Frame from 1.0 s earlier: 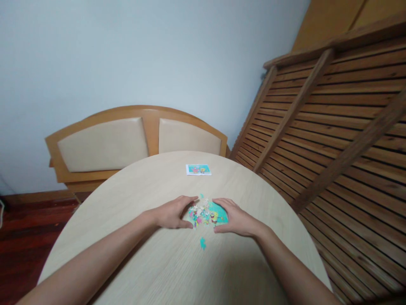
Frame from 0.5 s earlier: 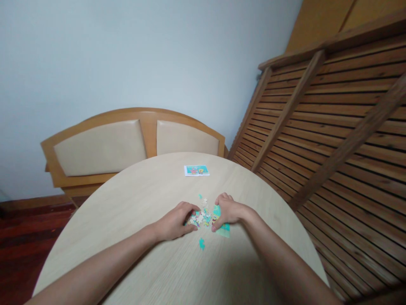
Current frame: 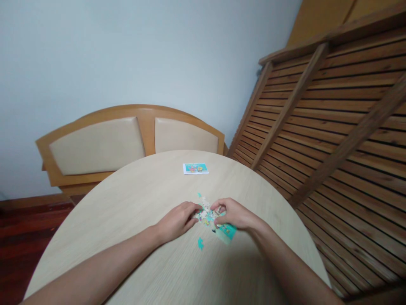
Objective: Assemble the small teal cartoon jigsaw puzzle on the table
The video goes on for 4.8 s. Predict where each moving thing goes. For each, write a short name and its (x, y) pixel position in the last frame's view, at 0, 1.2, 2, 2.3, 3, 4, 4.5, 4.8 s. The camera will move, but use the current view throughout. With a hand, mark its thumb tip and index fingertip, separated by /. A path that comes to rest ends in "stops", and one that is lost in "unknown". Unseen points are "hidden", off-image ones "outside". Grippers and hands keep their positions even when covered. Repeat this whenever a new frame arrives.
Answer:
pile of teal jigsaw puzzle pieces: (209, 219) (206, 218) (206, 216) (203, 216) (203, 214) (200, 210) (200, 213) (203, 212)
left hand: (197, 220)/(203, 212) (202, 221)/(203, 217) (200, 219)/(201, 218) (196, 219)/(202, 216) (197, 219)/(202, 207) (196, 207)/(198, 206) (194, 218)/(196, 206) (192, 212)/(197, 210)
right hand: (215, 224)/(211, 211) (215, 225)/(205, 216) (206, 219)/(202, 208) (203, 220)/(199, 215) (207, 206)/(201, 204) (200, 211)/(199, 211) (206, 214)/(203, 211) (207, 208)/(204, 210)

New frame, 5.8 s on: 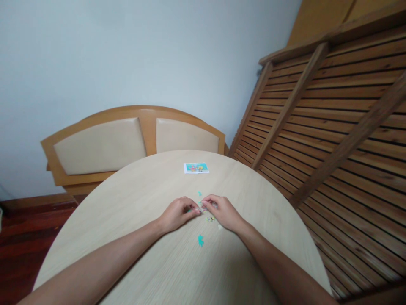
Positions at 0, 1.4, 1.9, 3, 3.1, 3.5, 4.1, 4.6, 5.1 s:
left hand: (201, 211)/(199, 212) (193, 209)/(197, 207) (194, 206)/(195, 201) (200, 209)/(199, 209) (203, 217)/(203, 205) (201, 217)/(205, 214) (202, 212)/(203, 205) (196, 207)/(199, 202) (197, 211)/(199, 208)
right hand: (202, 203)/(199, 205) (214, 212)/(210, 209) (209, 224)/(208, 211) (208, 206)/(205, 205) (211, 213)/(209, 206) (221, 226)/(216, 213) (208, 210)/(209, 208) (200, 219)/(200, 209) (203, 214)/(199, 209)

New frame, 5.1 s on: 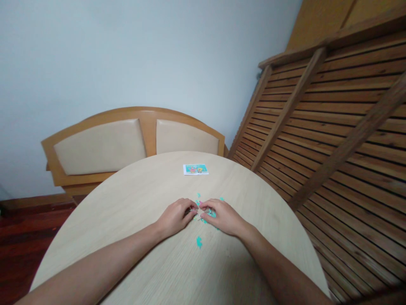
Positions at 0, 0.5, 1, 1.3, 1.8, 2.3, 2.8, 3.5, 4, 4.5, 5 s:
pile of teal jigsaw puzzle pieces: (201, 213) (200, 210) (202, 216) (199, 213) (198, 211) (192, 211) (166, 193) (173, 194) (169, 188) (168, 188) (166, 188)
left hand: (196, 212)/(197, 210) (198, 206)/(198, 207) (193, 222)/(197, 205) (193, 213)/(197, 210) (188, 201)/(192, 200) (187, 197)/(193, 191) (162, 179)/(163, 176) (168, 178)/(174, 179) (169, 180)/(165, 175) (184, 193)/(181, 182) (193, 208)/(195, 195)
right hand: (201, 215)/(198, 210) (197, 213)/(196, 207) (208, 234)/(207, 197) (202, 217)/(194, 206) (211, 219)/(209, 198) (184, 232)/(195, 193) (160, 191)/(162, 183) (165, 214)/(176, 184) (170, 184)/(171, 175) (202, 199)/(204, 188) (201, 207)/(202, 193)

